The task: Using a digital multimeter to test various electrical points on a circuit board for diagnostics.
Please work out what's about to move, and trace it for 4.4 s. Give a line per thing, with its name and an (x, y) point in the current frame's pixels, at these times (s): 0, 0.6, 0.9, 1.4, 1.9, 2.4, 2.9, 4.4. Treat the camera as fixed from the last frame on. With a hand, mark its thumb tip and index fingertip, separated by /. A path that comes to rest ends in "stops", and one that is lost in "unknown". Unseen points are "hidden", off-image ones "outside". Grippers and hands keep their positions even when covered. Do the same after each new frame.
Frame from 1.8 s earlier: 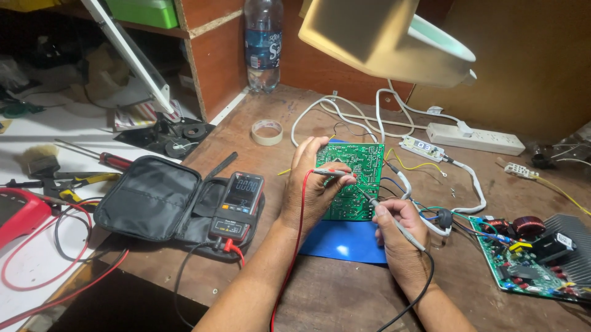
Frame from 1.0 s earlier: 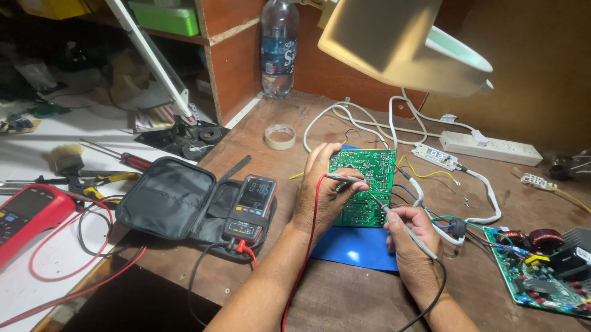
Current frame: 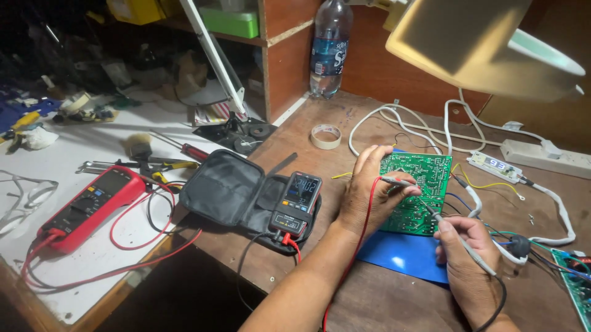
left hand: (417, 188)/(413, 183) (416, 188)/(411, 178) (416, 191)/(411, 181) (416, 192)/(411, 181) (418, 190)/(412, 180) (419, 189)/(406, 167) (417, 192)/(413, 183) (416, 189)/(410, 179)

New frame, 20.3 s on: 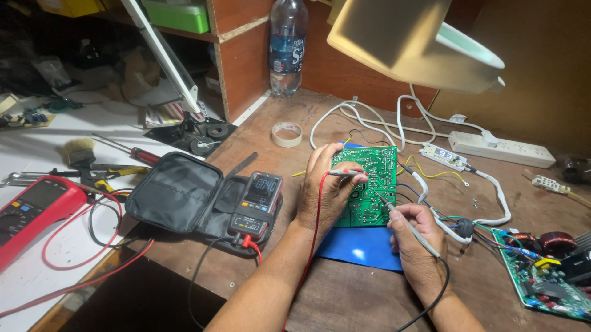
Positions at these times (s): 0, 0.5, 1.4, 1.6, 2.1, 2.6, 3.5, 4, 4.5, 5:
gray multimeter probe with black lead: (409, 227) (412, 229) (439, 172) (438, 177) (428, 180) stops
left hand: (364, 176)/(362, 174) (364, 177)/(362, 176) (366, 179)/(359, 172) (366, 179)/(359, 172) (364, 178)/(358, 171) (364, 177)/(358, 171) (364, 177)/(358, 171) (363, 176)/(357, 169) (365, 177)/(357, 166) (365, 178)/(349, 155)
right hand: (393, 213)/(394, 212) (397, 214)/(397, 212) (441, 161)/(424, 164) (433, 167)/(421, 172) (414, 171)/(408, 176) stops

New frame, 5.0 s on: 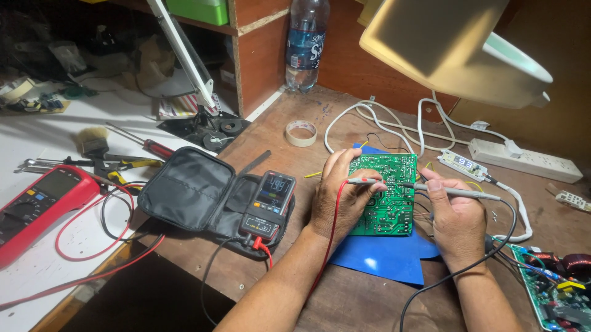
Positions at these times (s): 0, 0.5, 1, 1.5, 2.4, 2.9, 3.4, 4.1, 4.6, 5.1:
left hand: (385, 186)/(368, 160) (385, 184)/(363, 152) (383, 182)/(377, 175) stops

